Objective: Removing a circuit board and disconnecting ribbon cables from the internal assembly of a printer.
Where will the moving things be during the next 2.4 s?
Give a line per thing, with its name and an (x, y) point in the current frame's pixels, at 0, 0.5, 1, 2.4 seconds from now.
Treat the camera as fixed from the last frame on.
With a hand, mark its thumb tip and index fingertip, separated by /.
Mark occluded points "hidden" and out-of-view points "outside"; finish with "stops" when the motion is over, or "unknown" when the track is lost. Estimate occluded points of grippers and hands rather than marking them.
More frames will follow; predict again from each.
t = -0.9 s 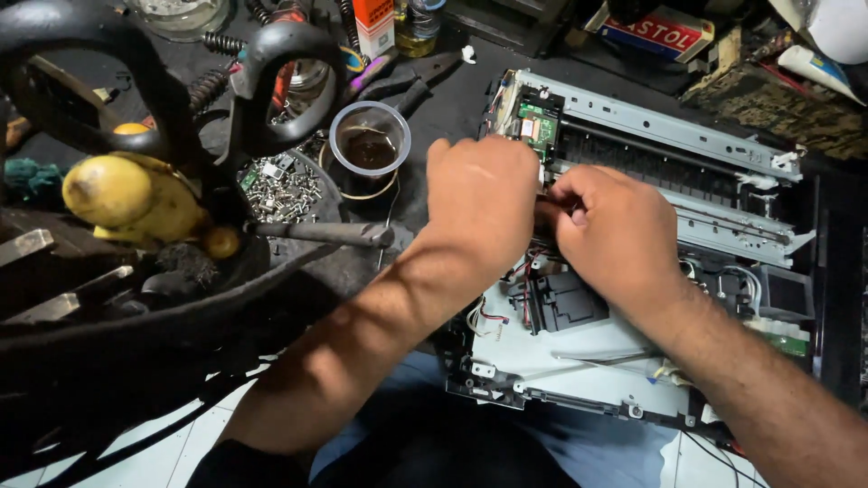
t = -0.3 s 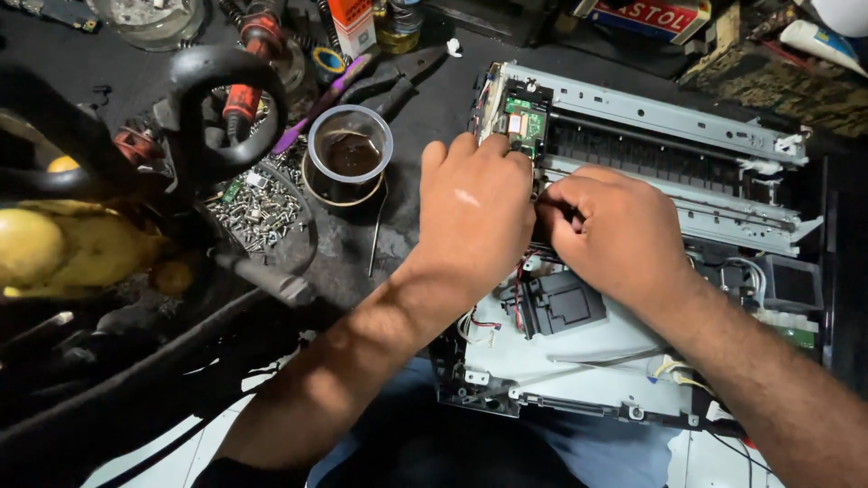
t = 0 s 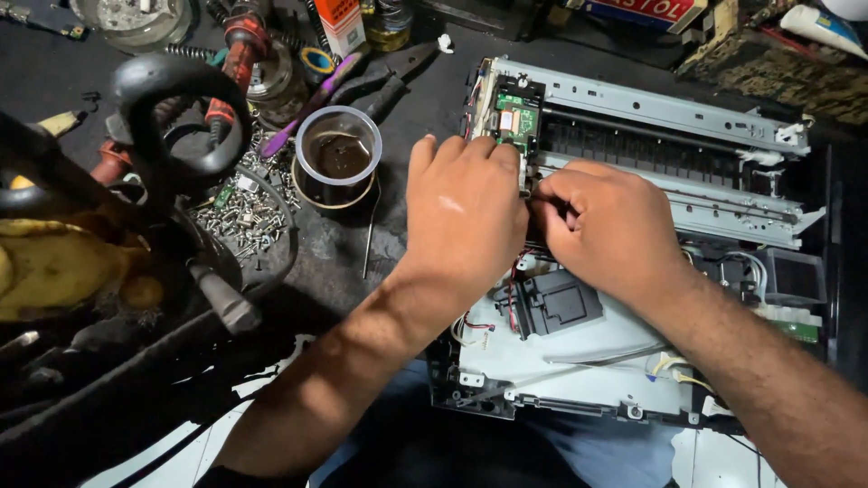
gray printer cable bundle: (529, 203) (525, 198) (530, 190) (466, 179)
left hand: (507, 200)/(500, 175) (504, 199)/(499, 163) (512, 198)/(516, 172) (512, 468)/(484, 459)
right hand: (548, 202)/(541, 203) (547, 199)/(542, 203) (545, 202)/(553, 208) outside

